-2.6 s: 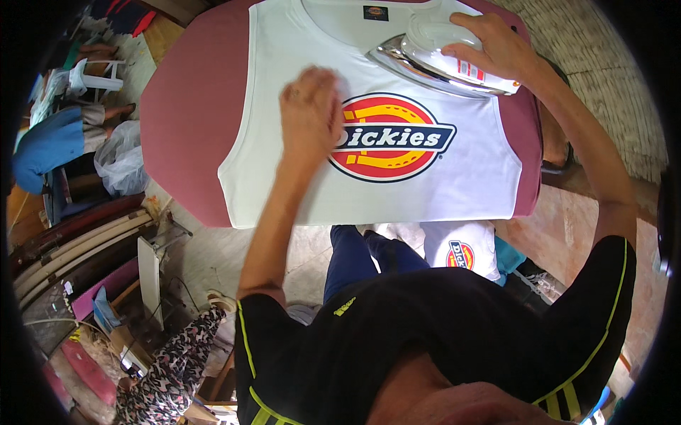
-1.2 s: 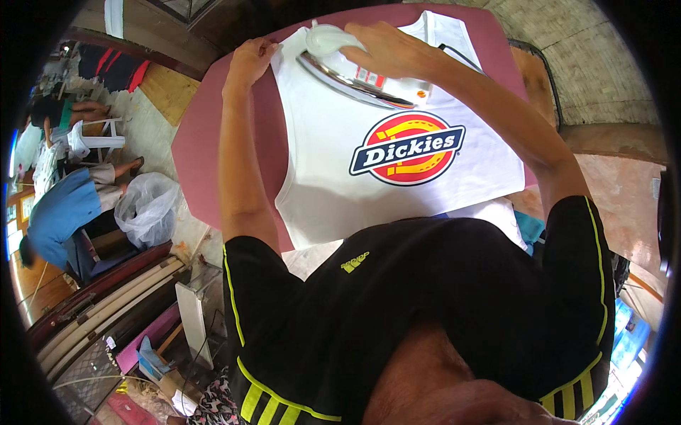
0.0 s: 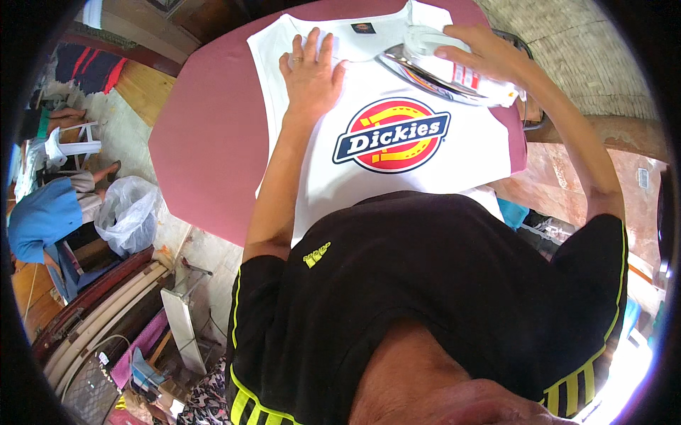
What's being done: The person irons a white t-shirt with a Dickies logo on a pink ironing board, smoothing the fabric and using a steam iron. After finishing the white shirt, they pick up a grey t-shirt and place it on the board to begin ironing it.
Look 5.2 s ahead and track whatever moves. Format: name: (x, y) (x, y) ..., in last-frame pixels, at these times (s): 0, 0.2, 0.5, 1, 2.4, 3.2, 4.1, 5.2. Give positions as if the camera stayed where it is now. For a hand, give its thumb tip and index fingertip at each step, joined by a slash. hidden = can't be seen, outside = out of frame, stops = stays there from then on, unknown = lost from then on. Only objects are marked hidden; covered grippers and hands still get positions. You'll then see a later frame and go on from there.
white steam iron: (447, 70) (453, 92) (411, 89) (422, 95) (487, 91) (529, 87) (546, 114) hidden
white Dickies sleeveless shirt: (381, 133) (381, 133) (381, 133) (381, 133) (381, 133) (381, 133) (385, 133) (491, 285)
left hand: (345, 63)/(330, 36) (347, 58)/(327, 33) (323, 55)/(313, 33) (322, 59)/(308, 33) (396, 98)/(395, 65) (409, 167)/(400, 139) (265, 219)/(257, 226) (421, 233)/(429, 210)
right hand: (437, 55)/(439, 40) (447, 71)/(447, 58) (400, 71)/(408, 58) (419, 80)/(428, 63) (487, 65)/(491, 63) (539, 52)/(534, 64) (500, 151)/(505, 146) (540, 316)/(548, 307)

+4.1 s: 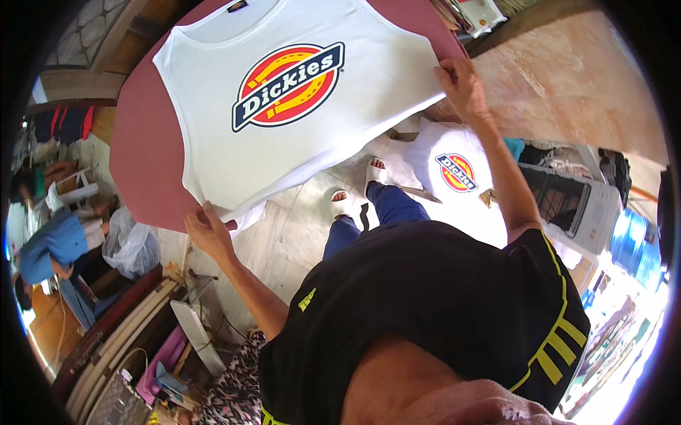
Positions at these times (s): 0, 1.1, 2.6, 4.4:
white Dickies sleeveless shirt: (296, 90) (468, 229) (443, 180) (427, 183)
left hand: (205, 203)/(204, 212) (315, 169)/(316, 141) (377, 164)/(375, 160) (386, 163)/(389, 163)
right hand: (438, 69)/(443, 63) (553, 262)/(560, 249) (475, 233)/(476, 232) (461, 222)/(459, 224)

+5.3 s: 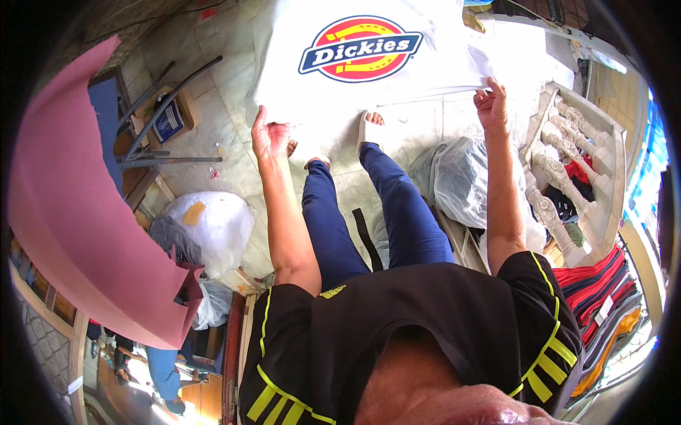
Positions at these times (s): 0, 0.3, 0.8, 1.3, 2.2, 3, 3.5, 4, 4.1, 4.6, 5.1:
white Dickies sleeveless shirt: (362, 51) (362, 44) outside (359, 16) outside stops
grey Dickies sleeveless shirt: hidden hidden hidden hidden hidden (188, 262) (189, 260) (192, 328) (202, 325) (232, 324) (121, 360)
left hand: (258, 106)/(265, 99) (242, 106)/(244, 101) (139, 34)/(139, 34) (193, 98)/(185, 90) (270, 166)/(255, 167) (205, 272)/(206, 270) (194, 262)/(193, 262) (197, 335)/(189, 336) (202, 358)/(193, 358) (265, 289)/(246, 292) (148, 393)/(141, 395)
right hand: (487, 78)/(489, 79) (496, 76)/(496, 77) (561, 2)/outside (545, 74)/(544, 73) (429, 122)/(429, 109) (160, 379)/(164, 354) (114, 345)/(121, 320) (162, 354)/(176, 335) (184, 334)/(188, 316) (210, 369)/(203, 344) unknown

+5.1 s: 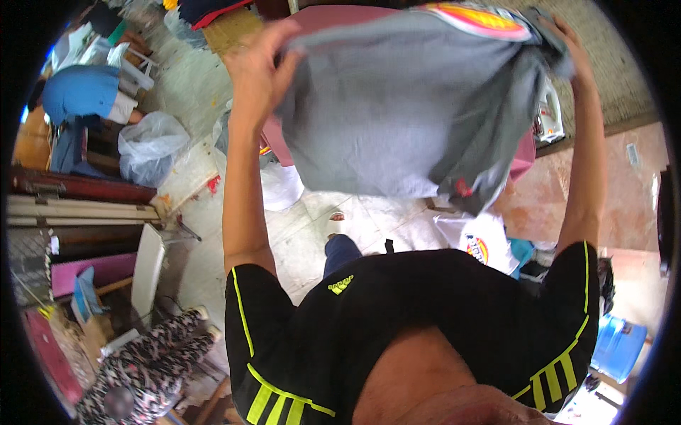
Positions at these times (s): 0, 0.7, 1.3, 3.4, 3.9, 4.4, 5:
grey Dickies sleeveless shirt: (410, 106) (377, 90) (384, 95) (304, 97) (232, 288) outside (307, 307)
left hand: (292, 66)/(292, 50) (298, 93)/(293, 93) (289, 78)/(286, 67) (92, 334)/(60, 332) outside/(228, 424) outside (314, 408)/(321, 416)
right hand: (544, 24)/(539, 16) (348, 111)/(346, 94) (457, 136)/(459, 125) unknown

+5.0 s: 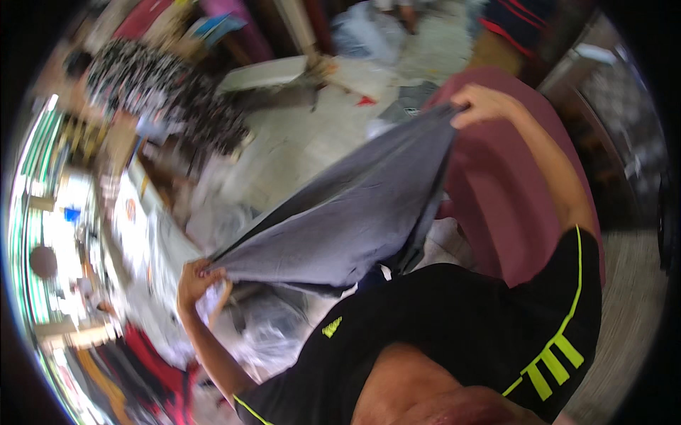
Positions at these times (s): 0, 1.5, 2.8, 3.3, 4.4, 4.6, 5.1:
grey Dickies sleeveless shirt: (346, 212) (525, 204) (531, 231) (530, 230) (534, 229) (536, 222) (535, 209)
left hand: (217, 263)/(210, 274) (489, 304)/(513, 294) (527, 298)/(541, 286) (492, 180)/(483, 176) (479, 195)/(482, 187) (481, 194)/(476, 190) (470, 80)/(450, 71)
right hand: (453, 119)/(466, 115) (606, 241)/(604, 240) (572, 280)/(584, 275) (554, 300)/(570, 298) (526, 328)/(543, 326) (525, 327)/(543, 325) (524, 334)/(541, 330)

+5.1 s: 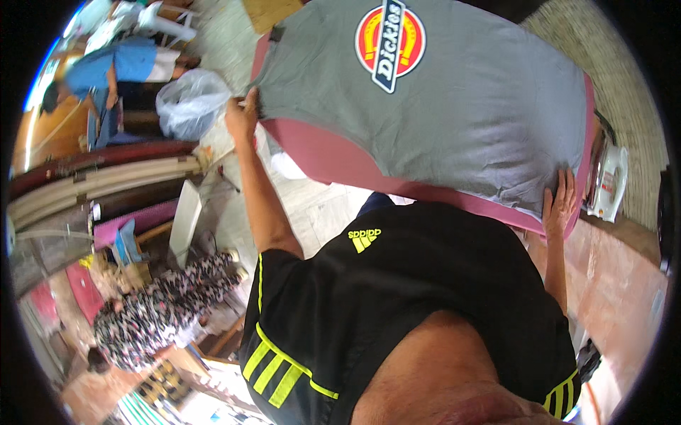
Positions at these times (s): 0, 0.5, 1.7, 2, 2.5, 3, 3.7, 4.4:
grey Dickies sleeveless shirt: (436, 101) (459, 101) (540, 136) (539, 134) (537, 128) (498, 135) (457, 135) (501, 120)
left hand: (258, 87)/(243, 101) (424, 33)/(426, 26) (568, 64)/(574, 70) (568, 60)/(573, 63) (565, 37)/(566, 38) (539, 71)/(549, 60) (393, 163)/(393, 151) (430, 161)/(422, 146)
right hand: (549, 189)/(561, 170) (542, 191)/(558, 174) (542, 224)/(549, 221) (537, 225)/(546, 221) (541, 233)/(553, 225) (546, 228)/(550, 220) (551, 212)/(557, 201) (549, 221)/(552, 215)

